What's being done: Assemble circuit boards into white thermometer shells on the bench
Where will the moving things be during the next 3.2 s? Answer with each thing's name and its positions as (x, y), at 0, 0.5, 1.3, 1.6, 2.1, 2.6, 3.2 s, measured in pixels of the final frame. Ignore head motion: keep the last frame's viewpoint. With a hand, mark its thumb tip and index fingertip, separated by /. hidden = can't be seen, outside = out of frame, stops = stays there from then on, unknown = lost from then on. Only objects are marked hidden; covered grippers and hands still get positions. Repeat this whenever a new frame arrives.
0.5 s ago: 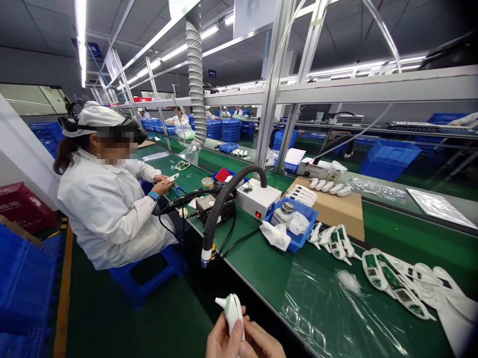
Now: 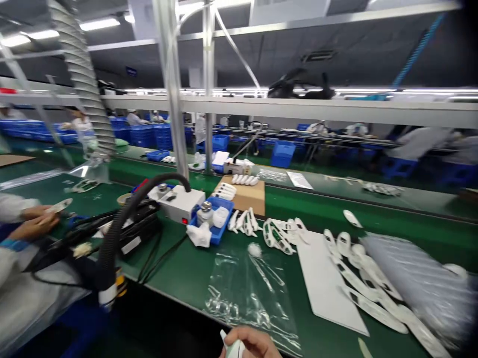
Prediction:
white thermometer body with green circuit board: hidden (298, 304) (305, 287) (305, 295) (297, 308) (298, 310) (284, 298)
white thermometer front cover: hidden (306, 309) (310, 291) (310, 299) (302, 311) (304, 313) (290, 302)

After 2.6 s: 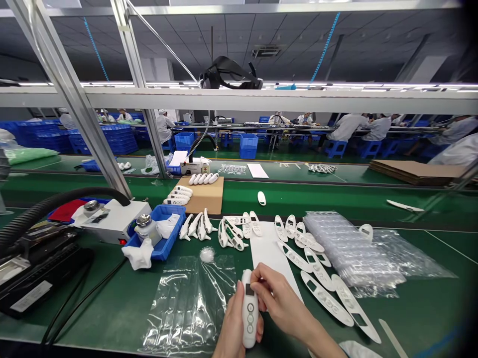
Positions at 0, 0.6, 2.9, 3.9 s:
white thermometer body with green circuit board: (246, 309) (234, 301) (192, 208) hidden
white thermometer front cover: (250, 311) (239, 303) (192, 205) hidden
white thermometer body with green circuit board: (234, 236) (234, 236) (232, 237) (194, 325)
left hand: (240, 278)/(260, 305) (232, 278)/(244, 292) unknown
right hand: (254, 280)/(257, 292) (240, 287)/(245, 292) (238, 245)/(239, 243) (199, 324)/(189, 331)

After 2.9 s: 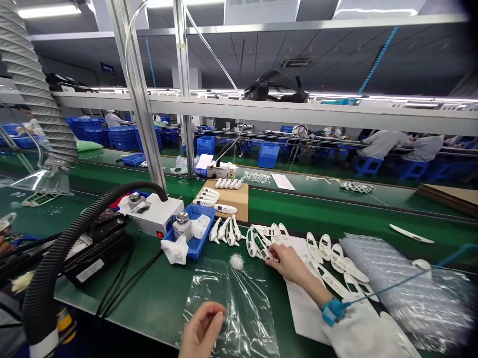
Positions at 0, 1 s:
white thermometer body with green circuit board: (261, 247) (231, 339)
right hand: (271, 257)/(271, 255) (246, 331)/(237, 336)

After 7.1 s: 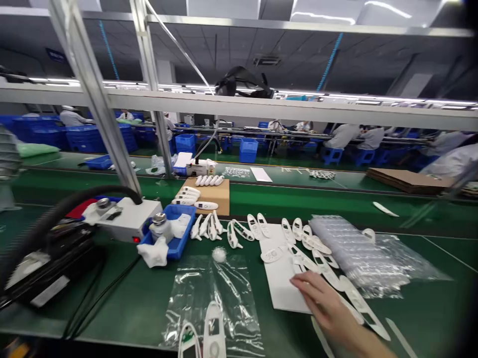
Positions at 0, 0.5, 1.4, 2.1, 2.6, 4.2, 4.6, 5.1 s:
white thermometer body with green circuit board: hidden outside outside outside outside (253, 310) (275, 284) (274, 286)
white thermometer front cover: hidden outside outside outside outside (260, 315) (281, 290) (279, 291)
right hand: (300, 295)/(285, 285) outside outside outside outside (287, 265)/(284, 269) (289, 263)/(286, 267) (291, 264)/(288, 268)

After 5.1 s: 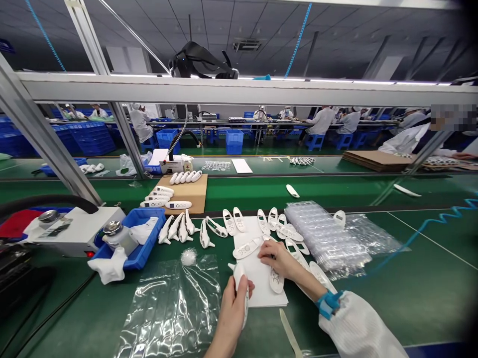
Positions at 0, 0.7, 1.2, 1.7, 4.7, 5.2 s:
white thermometer body with green circuit board: (240, 286) (237, 295) (220, 323) (220, 323) (178, 205) (178, 205)
white thermometer front cover: (245, 291) (241, 297) (224, 324) (224, 325) (178, 203) (178, 203)
left hand: (247, 274)/(250, 279) (234, 271)/(251, 287) (205, 297)/(225, 322) (203, 297)/(225, 324) unknown
right hand: (263, 259)/(260, 263) (262, 254)/(266, 261) (219, 298)/(221, 311) (217, 294)/(219, 308) (394, 246)/(387, 243) (387, 272)/(382, 279)

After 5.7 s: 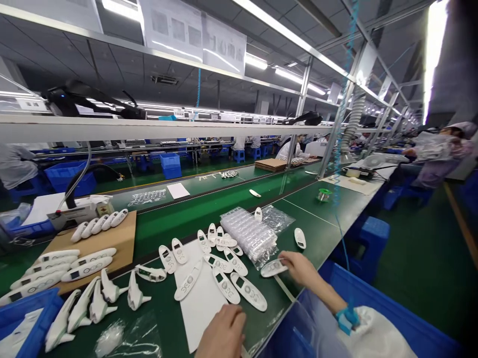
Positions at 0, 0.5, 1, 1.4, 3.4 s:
white thermometer front cover: (300, 238) (293, 230) (306, 236) (298, 232) (303, 223)
white thermometer front cover: (274, 267) (293, 241) (293, 241) (293, 235) (298, 232)
white thermometer front cover: (249, 291) (252, 293) (288, 253) (284, 243) (295, 239)
left hand: (234, 336)/(248, 322) (259, 304)/(259, 301) (294, 262)/(293, 260) (297, 269)/(297, 255) unknown
right hand: (284, 259)/(278, 262) (294, 235)/(284, 227) (315, 240)/(301, 241) (291, 241)/(290, 231) (292, 216)/(293, 218)

